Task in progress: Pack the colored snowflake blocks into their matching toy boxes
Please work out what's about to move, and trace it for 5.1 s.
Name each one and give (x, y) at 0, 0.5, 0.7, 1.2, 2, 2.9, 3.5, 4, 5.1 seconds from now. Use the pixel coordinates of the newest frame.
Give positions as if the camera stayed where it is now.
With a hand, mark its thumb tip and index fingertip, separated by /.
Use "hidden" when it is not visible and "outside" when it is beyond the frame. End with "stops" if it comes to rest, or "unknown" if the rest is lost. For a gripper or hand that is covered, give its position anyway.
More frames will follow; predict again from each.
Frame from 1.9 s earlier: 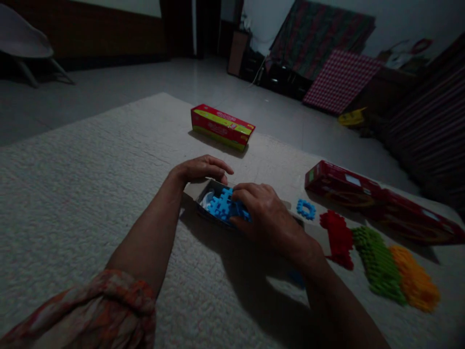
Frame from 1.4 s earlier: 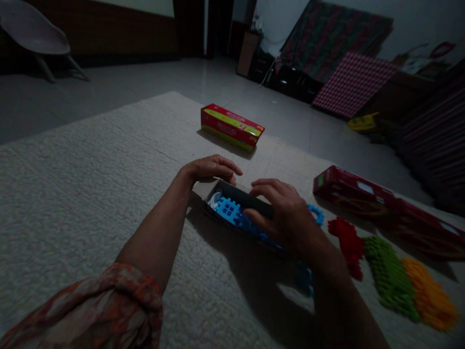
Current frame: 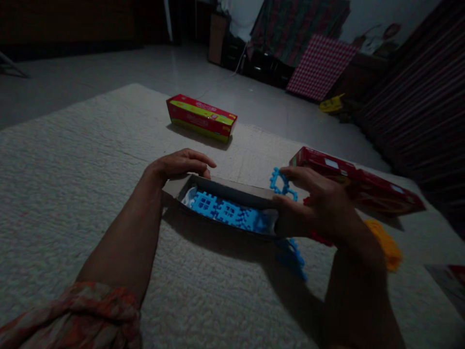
blue arch-frame block: (280, 181) (231, 206) (232, 209) (234, 211) (234, 211) (234, 211) (234, 211) (234, 211) hidden
blue square-frame block: (290, 196) (290, 196) (290, 196) (290, 196) (297, 186) (260, 221) stops
blue snowflake block: (289, 252) (289, 252) (289, 252) (289, 252) (289, 252) (289, 252) (294, 256) (326, 256) (205, 202)
right hand: (277, 194)/(276, 175) (235, 218)/(229, 203) (234, 217)/(230, 200) (297, 197)/(294, 185) (295, 196)/(291, 181) (306, 213)/(300, 197) (303, 275)/(293, 257) (327, 267)/(324, 248) (242, 202)/(239, 188)

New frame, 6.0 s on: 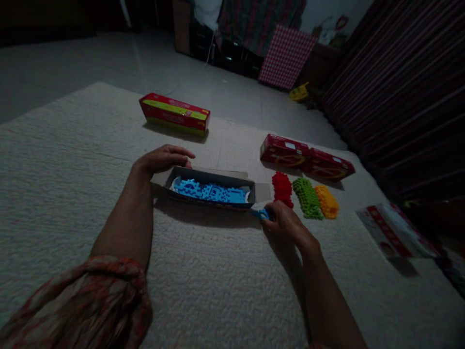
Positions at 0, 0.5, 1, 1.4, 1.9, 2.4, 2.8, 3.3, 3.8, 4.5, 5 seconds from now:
blue snowflake block: (262, 213) (243, 190) (222, 190) (215, 191) hidden hidden hidden hidden hidden hidden hidden
left hand: (189, 161)/(193, 159) (188, 162)/(194, 159) (188, 161)/(193, 159) (188, 161)/(193, 158) (165, 145)/(161, 136) (160, 145)/(169, 152) (175, 150)/(178, 151) (186, 168)/(180, 147) (183, 171)/(185, 162) (178, 174)/(183, 166) (181, 176)/(184, 163)
right hand: (266, 218)/(265, 216) (247, 194)/(246, 181) (226, 193)/(223, 184) (243, 179)/(244, 173) (279, 182)/(273, 180) (255, 184)/(252, 175) (253, 184)/(252, 173) (251, 185)/(255, 167) unknown

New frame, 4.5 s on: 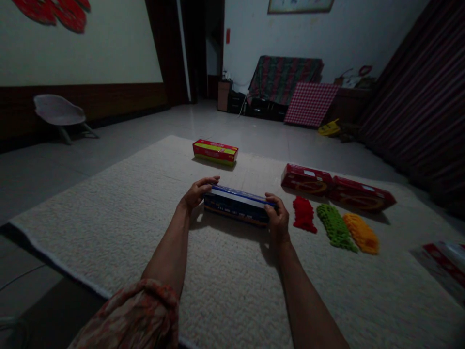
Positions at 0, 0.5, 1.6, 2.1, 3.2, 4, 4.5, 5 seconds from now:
long blue cardboard box: (237, 206) (237, 205) (236, 205) (236, 206) (236, 206) (234, 206) (249, 190) (258, 167)
left hand: (212, 188)/(216, 183) (214, 189)/(217, 182) (213, 192)/(215, 187) (213, 189)/(217, 188) (214, 196)/(221, 183) (212, 181)/(216, 179) (219, 176)/(222, 174) (221, 177)/(221, 175)
right hand: (266, 205)/(267, 201) (265, 205)/(266, 200) (264, 207)/(265, 206) (263, 209)/(263, 205) (263, 209)/(262, 199) (243, 216)/(241, 200) (247, 192)/(244, 175) (256, 169)/(253, 157)

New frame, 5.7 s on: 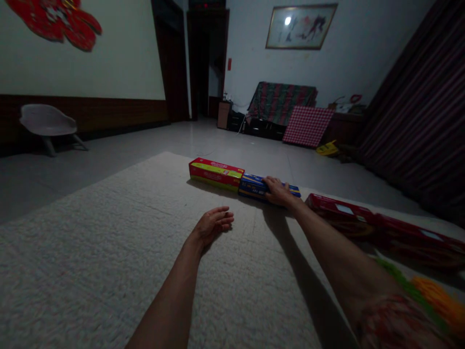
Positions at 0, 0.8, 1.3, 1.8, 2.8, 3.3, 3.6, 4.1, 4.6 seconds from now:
dark red cardboard box: (341, 216) (337, 217) (332, 216) (339, 202) (292, 318) (294, 316) (295, 315) (302, 325) (303, 323)
left hand: (227, 213)/(227, 209) (231, 219)/(230, 212) (242, 225)/(243, 219) (247, 225)/(245, 216) (256, 286)/(254, 258) unknown
right hand: (267, 193)/(260, 180) (328, 223)/(326, 194) (330, 227)/(325, 199) (324, 218)/(327, 187) (321, 348)/(306, 295) outside/(329, 309) outside/(328, 318) outside/(326, 328) outside/(332, 311)

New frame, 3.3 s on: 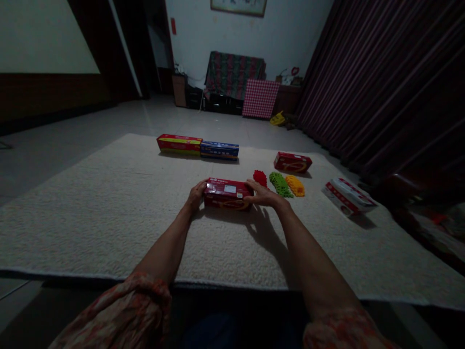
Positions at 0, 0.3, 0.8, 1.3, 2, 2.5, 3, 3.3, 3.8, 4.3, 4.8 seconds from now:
right hand: (245, 199)/(242, 187) (244, 199)/(240, 189) (244, 195)/(236, 188) (244, 191)/(239, 184) (253, 176)/(252, 172) (253, 178)/(258, 173) (239, 177)/(243, 174) (237, 187)/(241, 184) (245, 185)/(242, 179) (255, 188)/(247, 181) (253, 186)/(245, 182)

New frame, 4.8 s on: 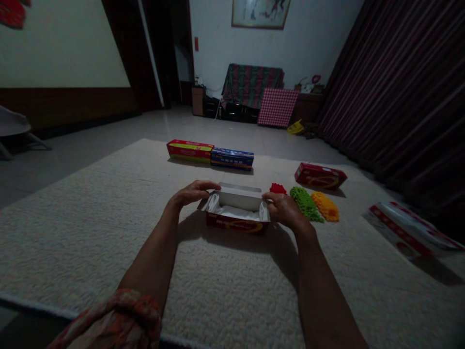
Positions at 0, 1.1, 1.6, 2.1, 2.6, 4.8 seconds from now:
dark red cardboard box: (237, 212) (237, 212) (236, 212) (235, 202) stops
red snowflake block: (284, 206) (284, 206) (284, 206) (284, 206) (284, 206) (283, 217)
left hand: (209, 198)/(220, 191) (223, 198)/(225, 192) (214, 195)/(223, 189) (220, 187)/(223, 185) stops
right hand: (270, 204)/(260, 198) (266, 201)/(258, 200) (265, 203)/(257, 196) (260, 194)/(254, 189) (288, 204)/(283, 198) (289, 204)/(285, 195)

